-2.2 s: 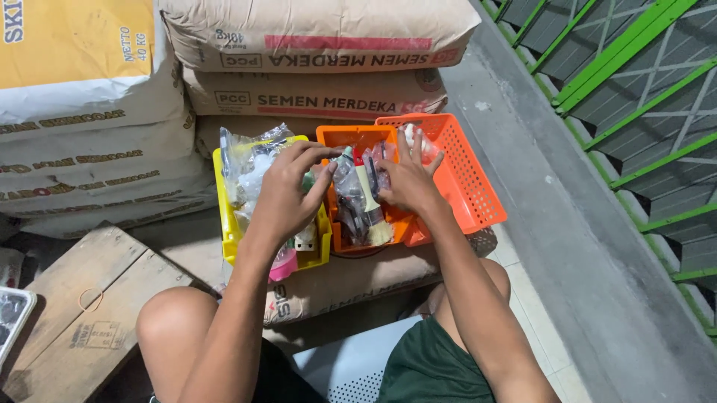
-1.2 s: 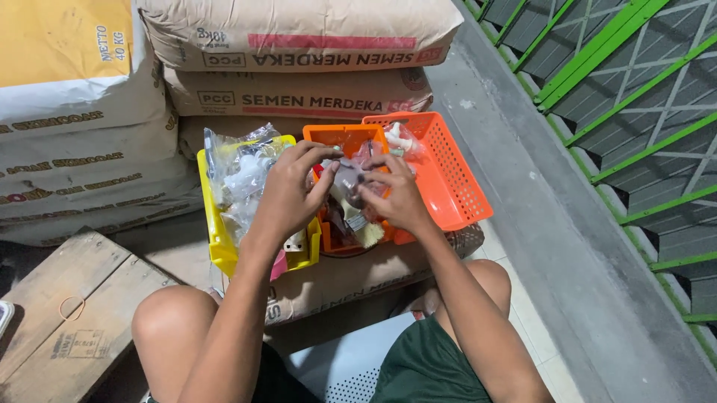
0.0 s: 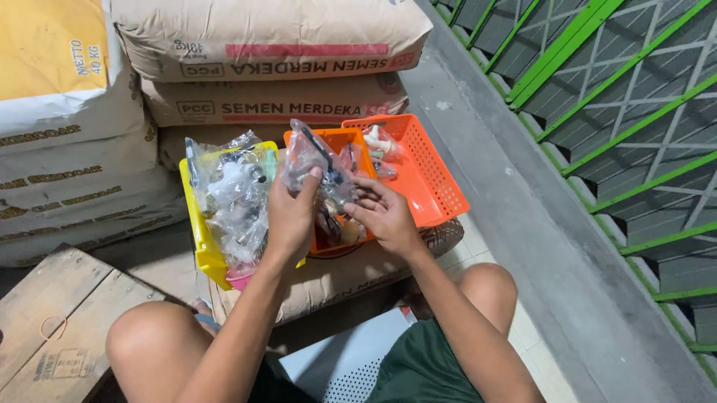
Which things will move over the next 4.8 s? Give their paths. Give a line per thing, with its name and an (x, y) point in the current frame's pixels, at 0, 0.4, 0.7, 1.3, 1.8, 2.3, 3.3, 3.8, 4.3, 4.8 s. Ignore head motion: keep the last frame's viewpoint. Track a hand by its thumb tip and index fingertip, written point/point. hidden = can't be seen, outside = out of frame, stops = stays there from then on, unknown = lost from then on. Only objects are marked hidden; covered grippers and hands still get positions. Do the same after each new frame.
chrome faucet with black lever: (326, 166) (336, 178) (340, 158) (336, 182) (334, 181) (338, 198) (331, 193) (314, 184) (329, 181) (340, 187)
clear plastic bag: (318, 166) (331, 177) (332, 154) (329, 176) (330, 178) (335, 199) (327, 195) (312, 182) (327, 179) (333, 183)
left hand: (317, 173)/(316, 167) (328, 185)/(329, 173) (331, 155)/(330, 149) (329, 178)/(325, 170) (298, 165)/(329, 193) (326, 194)/(331, 195) (317, 183)/(322, 188) (295, 166)/(305, 174) (314, 166)/(321, 182) (331, 171)/(332, 194)
right hand: (346, 208)/(352, 179) (379, 181)/(382, 167) (379, 168)/(372, 155) (379, 187)/(377, 183) (370, 187)/(371, 175) (374, 198)/(375, 190) (374, 188)/(366, 185) (356, 216)/(356, 222) (370, 193)/(371, 189) (368, 203)/(362, 188)

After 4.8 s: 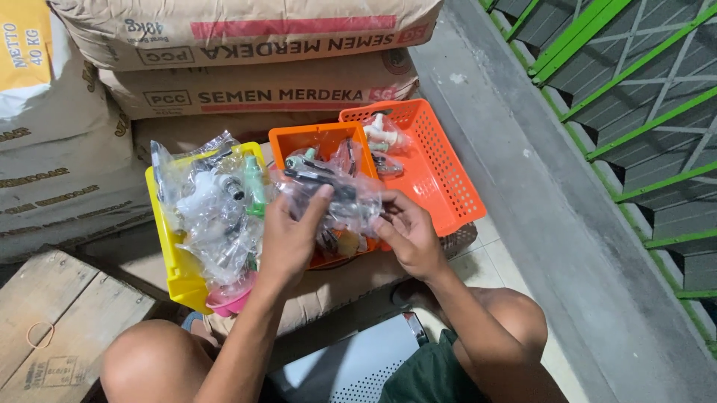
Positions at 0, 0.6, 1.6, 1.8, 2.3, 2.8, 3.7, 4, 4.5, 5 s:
chrome faucet with black lever: (339, 201) (402, 178) (434, 221) (416, 245) (448, 196) (340, 222) (345, 214) (366, 200) (393, 203) (374, 211)
clear plastic bag: (330, 198) (351, 161) (340, 174) (366, 192) (415, 197) (423, 198) stops
paintbrush with red-tipped cream handle: hidden hidden hidden hidden (317, 206) (317, 206) (322, 212) (304, 193) (284, 186) (313, 200)
left hand: (328, 186)/(329, 212) (352, 204)/(351, 191) (315, 184)/(329, 199) (342, 195)/(349, 222) (268, 163)/(281, 155) (287, 169)/(300, 163) (322, 229)/(321, 194) (309, 194)/(313, 190) (266, 179)/(281, 176) (324, 199)/(327, 191)
right hand: (372, 218)/(365, 198) (424, 182)/(417, 187) (442, 171)/(428, 186) (406, 210)/(390, 190) (425, 207)/(434, 176) (340, 231)/(334, 201) (322, 219)/(323, 204) (341, 194)/(344, 177) (405, 162)/(392, 178) (370, 184)/(353, 171)

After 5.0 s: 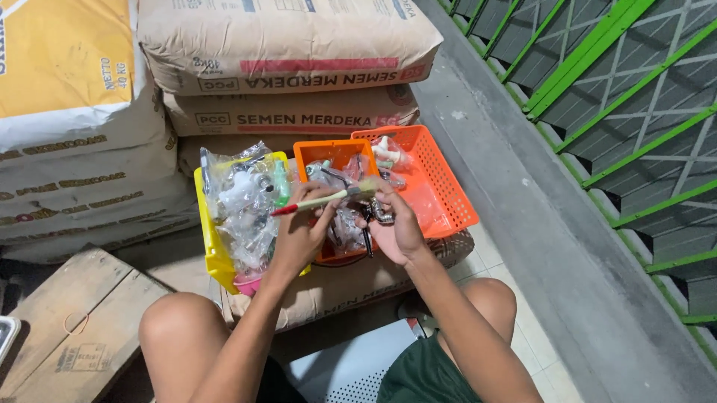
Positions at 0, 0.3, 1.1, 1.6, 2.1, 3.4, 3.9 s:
chrome faucet with black lever: (378, 210) (375, 209) (377, 244) (366, 276) (359, 272) (367, 270) (366, 273)
paintbrush with red-tipped cream handle: (327, 199) (317, 197) (306, 218) (294, 276) (295, 283) (320, 281) (318, 288)
left hand: (336, 199)/(339, 193) (330, 196)/(337, 192) (315, 223)/(320, 222) (314, 279)/(317, 267) (317, 289)/(318, 275) (338, 290)/(341, 278) (338, 303)/(341, 287)
right hand: (375, 187)/(361, 177) (369, 190)/(365, 163) (379, 237)/(374, 198) (374, 264)/(364, 232) (369, 265)/(360, 238) (379, 264)/(368, 241) (387, 262)/(370, 242)

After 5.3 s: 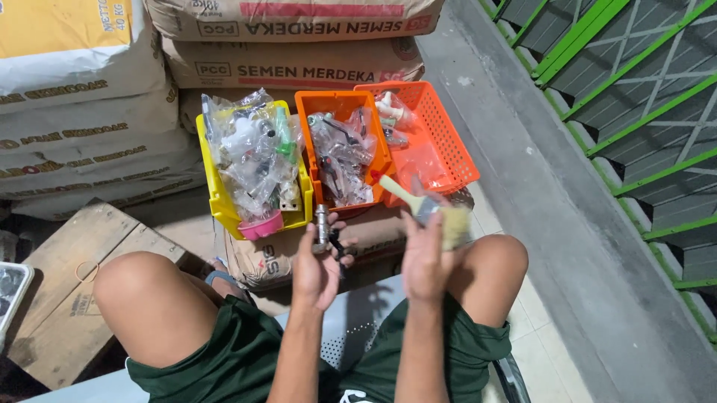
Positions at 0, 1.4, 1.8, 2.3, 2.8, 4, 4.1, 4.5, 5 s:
chrome faucet with black lever: (324, 232) (325, 219) (316, 219) (319, 223) (325, 226) (309, 215) (316, 201) (326, 114) (335, 125)
paintbrush with red-tipped cream handle: (412, 201) (349, 248) (363, 245) (349, 262) (346, 262) (358, 234) (368, 225) (400, 156) (424, 142)
left hand: (310, 223)/(334, 214) (323, 227)/(318, 205) (309, 223)/(307, 203) (307, 225)/(311, 206) (307, 229)/(321, 208) (291, 222)/(303, 213) (304, 213)/(310, 201) (325, 122)/(330, 106) (320, 124)/(331, 120)
right hand: (438, 208)/(447, 188) (342, 257)/(336, 224) (360, 250)/(356, 229) (348, 266)/(339, 244) (345, 268)/(336, 246) (366, 239)/(363, 207) (377, 229)/(371, 210) (391, 172)/(392, 141) (425, 136)/(417, 118)

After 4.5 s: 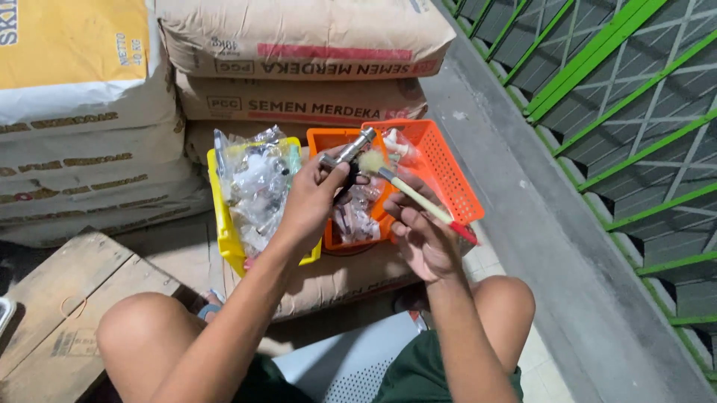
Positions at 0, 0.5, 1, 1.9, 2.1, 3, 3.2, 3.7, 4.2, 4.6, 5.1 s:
chrome faucet with black lever: (347, 154) (353, 163) (341, 150) (344, 152) (348, 154) (356, 158) (351, 162) (353, 155) (357, 158) (364, 155) (364, 160)
paintbrush with red-tipped cream handle: (417, 197) (439, 183) (397, 196) (397, 204) (401, 199) (418, 197) (426, 188) (417, 194) (430, 188) (426, 199) (441, 183)
left hand: (347, 163)/(351, 146) (339, 163)/(348, 158) (323, 158)/(332, 152) (328, 155)/(340, 147) (328, 158)/(340, 151) (336, 157)/(343, 178) (332, 153)/(349, 161) (336, 152)/(348, 149) (356, 164)/(356, 148) (358, 167)/(362, 151) (362, 168)/(365, 150)
right hand: (408, 212)/(408, 181) (441, 179)/(433, 159) (387, 197)/(377, 179) (383, 197)/(376, 180) (385, 196)/(380, 181) (399, 194)/(393, 183) (419, 186)/(413, 167) (407, 195)/(401, 175) (419, 184)/(413, 165) (413, 198)/(407, 180) (432, 183)/(430, 163)

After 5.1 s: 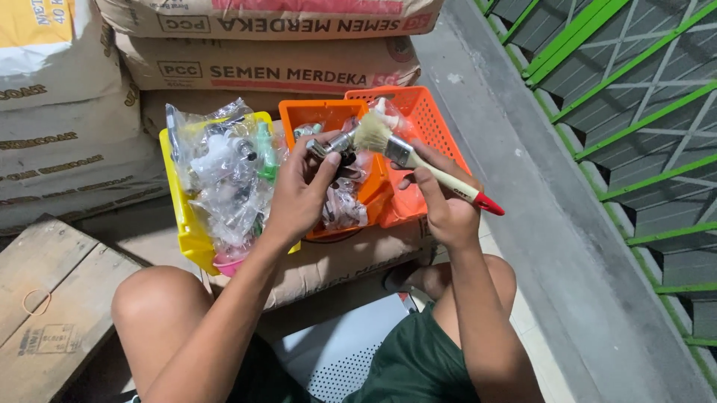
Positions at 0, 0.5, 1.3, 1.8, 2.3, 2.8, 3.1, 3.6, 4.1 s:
chrome faucet with black lever: (338, 146) (354, 158) (359, 148) (323, 164) (335, 172) (341, 179) (337, 168) (342, 184) (338, 182)
paintbrush with red-tipped cream handle: (428, 170) (485, 172) (411, 183) (425, 180) (412, 177) (421, 177) (434, 186) (420, 178) (436, 212)
left hand: (336, 156)/(339, 134) (335, 157)/(346, 147) (346, 152)/(350, 150) (307, 139)/(335, 162) (322, 151)/(345, 165) (334, 153)/(351, 181) (324, 149)/(343, 178) (339, 165)/(351, 164) (328, 162)/(353, 165)
right hand: (418, 171)/(415, 147) (500, 154)/(468, 162) (386, 171)/(390, 160) (454, 151)/(398, 165) (406, 180)/(404, 144) (408, 175)/(406, 147) (440, 173)/(418, 166) (410, 172)/(404, 147) (420, 198)/(406, 187)

